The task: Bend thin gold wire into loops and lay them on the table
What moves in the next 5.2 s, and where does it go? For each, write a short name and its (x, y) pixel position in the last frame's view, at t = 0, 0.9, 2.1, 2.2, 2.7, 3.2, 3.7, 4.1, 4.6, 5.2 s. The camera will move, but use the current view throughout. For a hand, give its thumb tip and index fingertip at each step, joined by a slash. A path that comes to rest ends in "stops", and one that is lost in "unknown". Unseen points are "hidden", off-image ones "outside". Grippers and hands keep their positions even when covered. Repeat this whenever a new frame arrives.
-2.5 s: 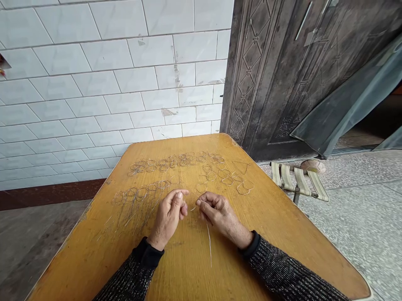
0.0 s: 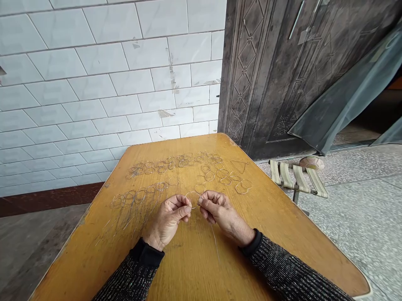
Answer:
thin gold wire: (200, 203) (192, 198) (171, 193) (170, 193) (176, 188) stops
thin gold wire: (200, 186) (200, 186) (200, 186) (200, 186) (200, 186) (203, 192) (202, 193) (192, 201) (192, 201) (196, 208)
left hand: (193, 209)/(188, 206) (180, 197)/(176, 194) (208, 243)/(212, 245) (208, 243)/(212, 245) (209, 243)/(210, 249) (208, 243)/(211, 247) (199, 222)/(205, 226) (185, 201)/(184, 197) (188, 203)/(189, 200) (197, 216)/(197, 218)
right hand: (198, 198)/(204, 208) (195, 205)/(197, 208) (179, 191)/(179, 196) (178, 192)/(178, 199) (206, 179)/(205, 183) (205, 192)/(205, 194) (206, 191)/(206, 194) (199, 198)/(199, 204) stops

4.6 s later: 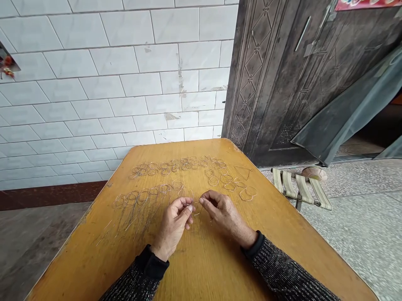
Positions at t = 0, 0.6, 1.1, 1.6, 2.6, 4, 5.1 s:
thin gold wire: (197, 205) (201, 212) (203, 206) (202, 204) (204, 197) (193, 207) (193, 197)
left hand: (193, 206)/(194, 203) (202, 220)/(201, 222) (195, 211)/(193, 218) (193, 208)/(192, 217) (190, 207)/(189, 215) (188, 208)/(188, 213) (188, 202)/(188, 199)
right hand: (202, 200)/(201, 205) (202, 203)/(202, 207) (211, 189)/(211, 194) (218, 184)/(220, 187) (220, 183)/(223, 186) (203, 208)/(198, 209) (199, 204)/(198, 212)

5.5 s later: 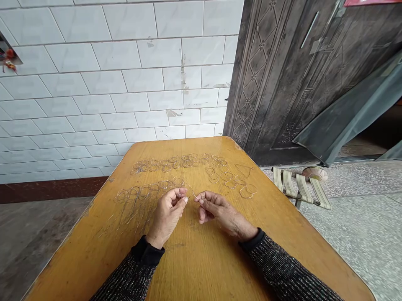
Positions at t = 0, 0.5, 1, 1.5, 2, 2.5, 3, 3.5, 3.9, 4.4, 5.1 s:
left hand: (187, 197)/(187, 193) (191, 199)/(191, 195) (195, 201)/(189, 201) (195, 201)/(188, 202) (192, 200)/(187, 195) (186, 195)/(186, 195) (193, 202)/(188, 197) (194, 200)/(186, 200) (194, 201)/(187, 200) (195, 203)/(194, 190) (190, 199)/(188, 184)

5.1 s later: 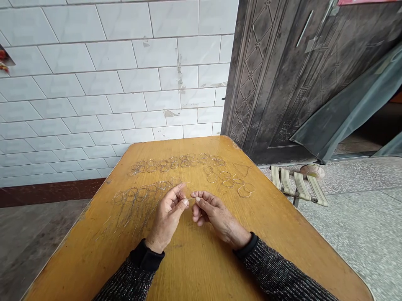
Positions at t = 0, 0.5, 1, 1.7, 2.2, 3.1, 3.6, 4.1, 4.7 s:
thin gold wire: (190, 197) (192, 198) (188, 203) (183, 201) (180, 196) (177, 195) (181, 200) (182, 199) (169, 186)
left hand: (188, 200)/(185, 185) (193, 201)/(195, 194) (187, 197)/(185, 197) (179, 194)/(175, 191) (174, 191)/(171, 185) (176, 193)/(173, 190) (176, 191)/(176, 190) (173, 191)/(173, 191) (161, 185)/(162, 184)
right hand: (195, 197)/(194, 201) (193, 200)/(194, 208) (191, 203)/(190, 207) (189, 205)/(188, 213) (191, 206)/(192, 214) (186, 210)/(186, 219) (187, 211)/(187, 221) (188, 209)/(188, 218) (193, 203)/(195, 208)

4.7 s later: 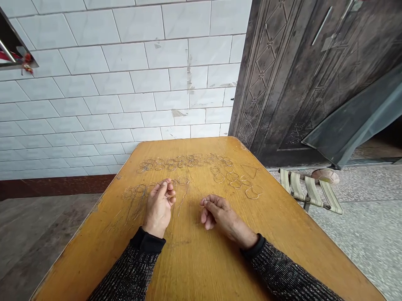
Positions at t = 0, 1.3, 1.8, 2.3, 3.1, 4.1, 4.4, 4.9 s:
thin gold wire: (178, 183) (187, 183) (187, 184) hidden hidden hidden hidden hidden
thin gold wire: hidden (248, 180) (247, 182) (207, 196) (202, 205) (223, 210) stops
left hand: (170, 182)/(171, 181) (182, 187)/(181, 186) (184, 188)/(185, 188) (199, 197)/(203, 200) (198, 197)/(201, 200) (200, 206)/(203, 199) (196, 205)/(204, 199) (193, 195)/(194, 196)
right hand: (201, 201)/(202, 206) (248, 180)/(244, 180) (253, 185)/(252, 187) (215, 197)/(214, 201) (206, 204)/(206, 209) (222, 207)/(224, 209) (224, 209)/(224, 210) (221, 208)/(220, 208)

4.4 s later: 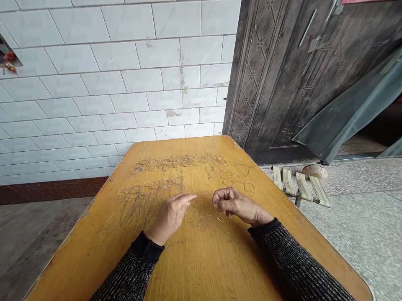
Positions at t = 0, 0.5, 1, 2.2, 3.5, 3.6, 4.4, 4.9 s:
thin gold wire: (216, 210) (214, 210) (217, 210) (195, 194) (195, 195) (194, 197) (195, 204) (194, 203)
left hand: (190, 204)/(198, 198) (186, 195)/(188, 196) (185, 199)/(190, 194) (186, 193)/(186, 196) (199, 202)/(198, 202) (197, 201)/(195, 202) (193, 197)/(191, 199) (190, 196)/(187, 198)
right hand: (217, 207)/(217, 208) (214, 207)/(214, 207) (218, 205)/(218, 206) (209, 187)/(206, 193) (197, 206)/(203, 217) (196, 209)/(198, 216) (202, 205)/(198, 208) (200, 204)/(196, 203)

